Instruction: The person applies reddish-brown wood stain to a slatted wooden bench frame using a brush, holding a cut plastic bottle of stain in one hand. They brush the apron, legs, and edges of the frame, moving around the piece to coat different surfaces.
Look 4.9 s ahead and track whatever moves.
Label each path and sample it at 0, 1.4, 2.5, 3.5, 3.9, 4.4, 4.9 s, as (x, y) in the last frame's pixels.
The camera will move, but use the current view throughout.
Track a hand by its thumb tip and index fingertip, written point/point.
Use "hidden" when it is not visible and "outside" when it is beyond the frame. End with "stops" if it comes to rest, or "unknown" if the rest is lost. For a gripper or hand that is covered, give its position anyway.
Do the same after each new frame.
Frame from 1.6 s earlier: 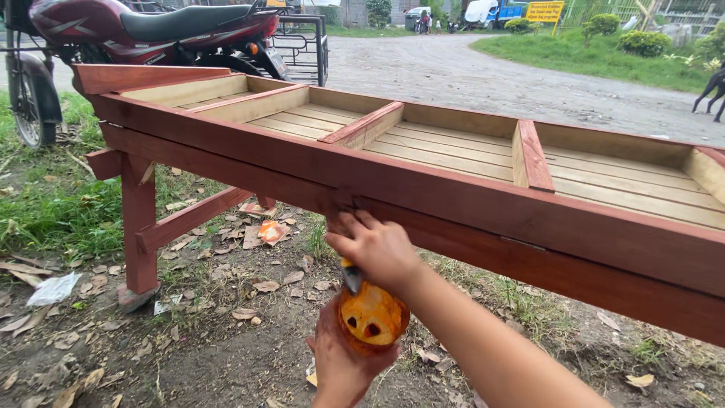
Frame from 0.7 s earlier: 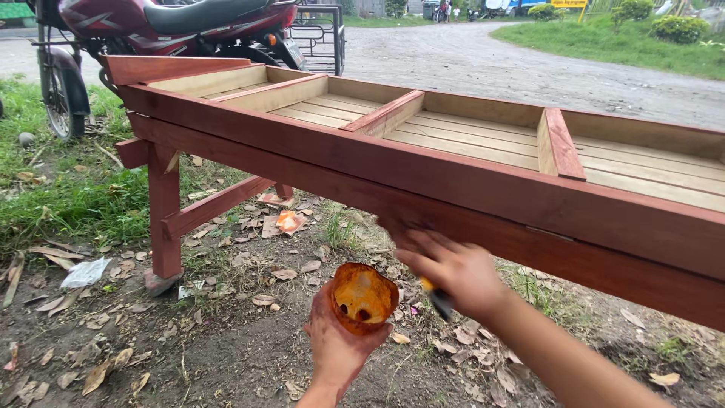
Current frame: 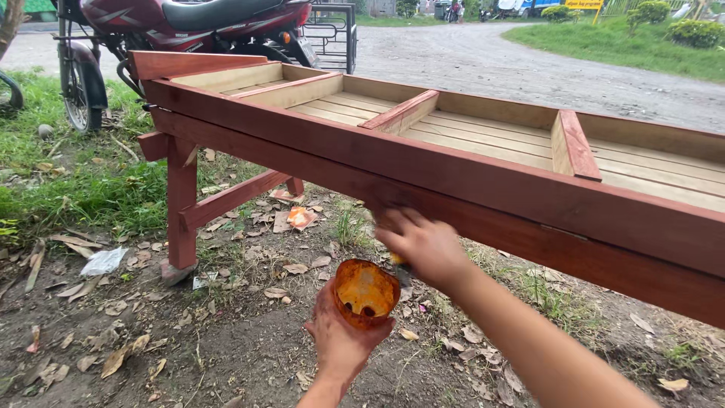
paintbrush with yellow and black handle: (392, 236) (364, 220) (684, 269) (454, 259) (345, 214) (327, 160) (324, 143)
cut plastic bottle of stain: (365, 294) (373, 294) (564, 310) (367, 239) (289, 206) (314, 186) (314, 170)
left hand: (395, 323)/(337, 273) (403, 324)/(344, 273) (615, 362)/(536, 278) (383, 278)/(359, 211) (298, 247)/(287, 176) (333, 216)/(297, 171) (341, 193)/(290, 154)
right hand: (406, 253)/(383, 234) (378, 232)/(357, 218) (658, 272)/(657, 238) (433, 255)/(441, 234) (326, 209)/(345, 198) (366, 191)/(383, 145) (354, 185)/(370, 145)

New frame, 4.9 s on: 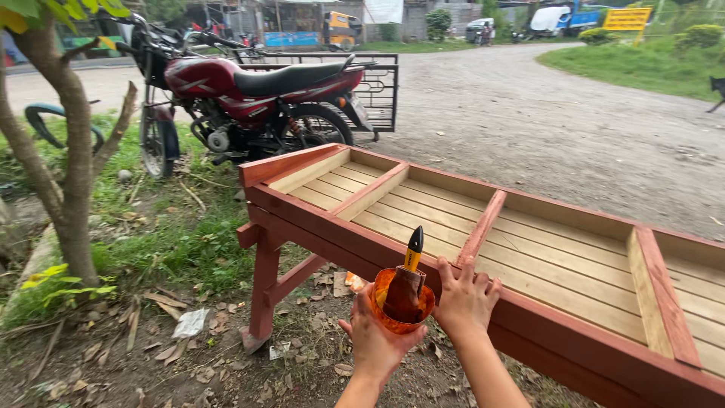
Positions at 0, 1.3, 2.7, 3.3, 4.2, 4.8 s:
paintbrush with yellow and black handle: (409, 275) (432, 330) (538, 402) (481, 375) outside outside
cut plastic bottle of stain: (401, 301) (420, 316) (398, 349) (398, 363) (384, 350) (384, 351)
left hand: (427, 328)/(378, 282) (440, 341)/(403, 289) (413, 376)/(379, 328) (414, 391)/(379, 341) (401, 376)/(365, 332) (400, 377)/(365, 335)
right hand: (428, 299)/(442, 260) (423, 350)/(422, 316) outside/(515, 391) (482, 395)/(466, 366) outside/(479, 395) outside

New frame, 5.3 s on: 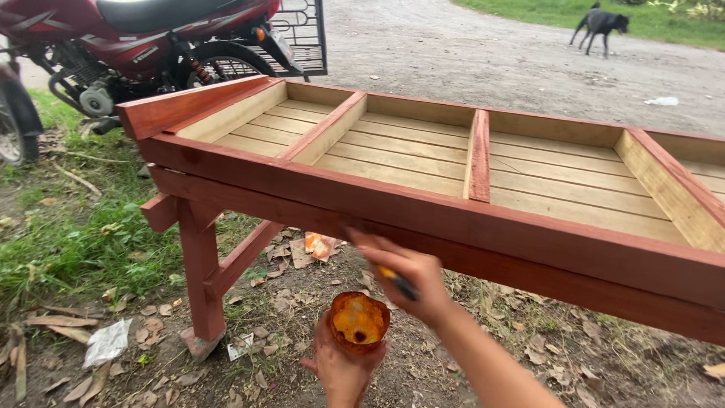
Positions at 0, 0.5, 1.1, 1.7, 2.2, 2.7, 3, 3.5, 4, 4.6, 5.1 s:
paintbrush with yellow and black handle: (376, 261) (345, 256) (357, 264) (346, 265) (252, 231) (439, 306) (281, 254) (445, 281) (231, 215) (213, 213) (358, 255)
cut plastic bottle of stain: (358, 322) (300, 300) (258, 269) (255, 264) (265, 278) (290, 277) (285, 289) (280, 284) (262, 279) (240, 280) (241, 276)
left hand: (387, 343)/(331, 308) (314, 335)/(276, 275) (277, 297)/(237, 255) (271, 287)/(241, 242) (279, 307)/(248, 254) (303, 307)/(268, 257) (303, 317)/(264, 263) (294, 313)/(255, 261) (281, 306)/(236, 259) (258, 306)/(216, 261) (258, 301)/(214, 254)
right hand: (380, 270)/(369, 251) (339, 260)/(332, 242) (345, 261)/(334, 246) (343, 270)/(329, 248) (262, 243)/(247, 225) (435, 304)/(421, 284) (295, 262)/(278, 246) (435, 286)/(422, 263) (248, 226)/(222, 209) (224, 221)/(201, 212) (354, 259)/(337, 239)

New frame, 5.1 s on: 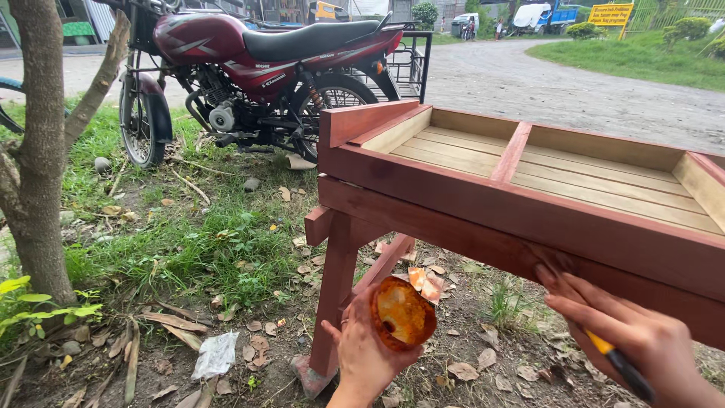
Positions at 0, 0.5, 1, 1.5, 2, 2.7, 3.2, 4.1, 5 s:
paintbrush with yellow and black handle: (581, 317) (575, 372) (547, 378) (501, 360) (438, 258) (474, 283) (483, 276) (571, 319) (350, 223)
cut plastic bottle of stain: (402, 315) (486, 336) (506, 347) (467, 319) (391, 264) (364, 275) (369, 284) (368, 284) (323, 283)
left hand: (421, 350)/(374, 285) (505, 380)/(466, 294) (516, 357)/(516, 323) (475, 349)/(455, 291) (421, 286)/(375, 245) (385, 305)/(340, 257) (392, 312)/(345, 264) (390, 315)/(340, 262) (347, 305)/(292, 265)
right hand: (567, 321)/(549, 293) (559, 383)/(549, 351) (531, 387)/(525, 355) (487, 374)/(475, 350) (441, 266)/(415, 251) (466, 278)/(445, 261) (485, 283)/(460, 261) (538, 308)/(530, 281) (357, 228)/(337, 218)

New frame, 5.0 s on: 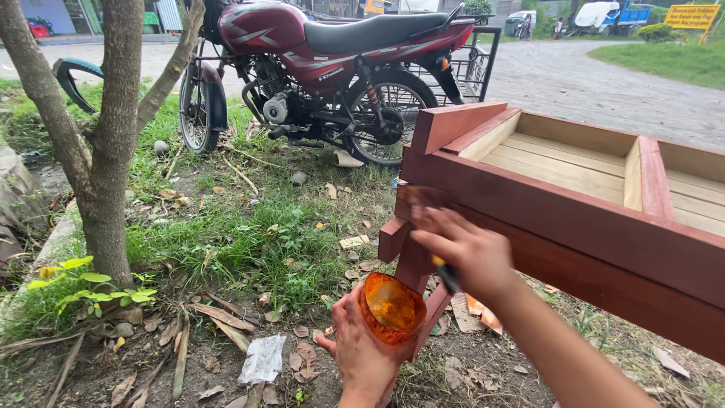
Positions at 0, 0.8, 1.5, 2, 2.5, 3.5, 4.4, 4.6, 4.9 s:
paintbrush with yellow and black handle: (431, 244) (378, 221) (449, 254) (452, 245) (454, 262) (466, 311) (463, 312) (427, 305) (479, 308)
cut plastic bottle of stain: (392, 308) (381, 308) (347, 278) (362, 307) (388, 318) (387, 338) (374, 332) (377, 331) (383, 327)
left hand: (420, 337)/(358, 283) (412, 336)/(346, 281) (379, 304)/(321, 256) (388, 333)/(328, 282) (410, 349)/(353, 288) (415, 369)/(349, 308) (404, 362)/(340, 303) (407, 359)/(344, 299) (414, 357)/(346, 300)
right hand: (438, 250)/(416, 236) (390, 240)/(371, 216) (444, 268)/(427, 240) (442, 254)/(424, 226) (460, 268)/(444, 241) (462, 322)/(449, 294) (453, 311)/(446, 288) (426, 314)/(418, 289) (466, 308)/(462, 286)

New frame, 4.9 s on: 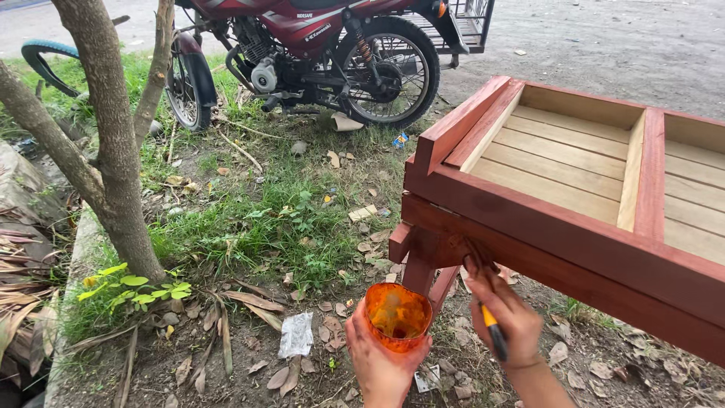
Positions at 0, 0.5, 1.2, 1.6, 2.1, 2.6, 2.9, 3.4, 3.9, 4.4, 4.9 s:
paintbrush with yellow and black handle: (483, 297) (482, 289) (430, 303) (422, 318) (472, 325) (437, 291) (433, 279) (428, 272) (433, 274) (434, 296) (431, 289)
cut plastic bottle of stain: (398, 316) (402, 315) (402, 275) (393, 282) (423, 310) (403, 319) (396, 322) (389, 331) (379, 329) (370, 327) (375, 317)
left hand: (426, 340)/(362, 295) (423, 337)/(370, 290) (412, 287)/(397, 264) (402, 294)/(395, 278) (444, 325)/(403, 284) (427, 344)/(379, 299) (424, 346)/(372, 302) (414, 350)/(362, 309) (410, 339)/(358, 311) (399, 345)/(346, 309) (404, 332)/(344, 300)
right hand: (470, 295)/(467, 279) (468, 289)/(470, 272) (418, 311)/(416, 282) (414, 328)/(412, 298) (458, 323)/(456, 305) (425, 283)/(425, 266) (424, 277)/(423, 260) (419, 272)/(422, 257) (419, 272)/(437, 260) (420, 284)/(434, 294) (423, 276)/(429, 277)

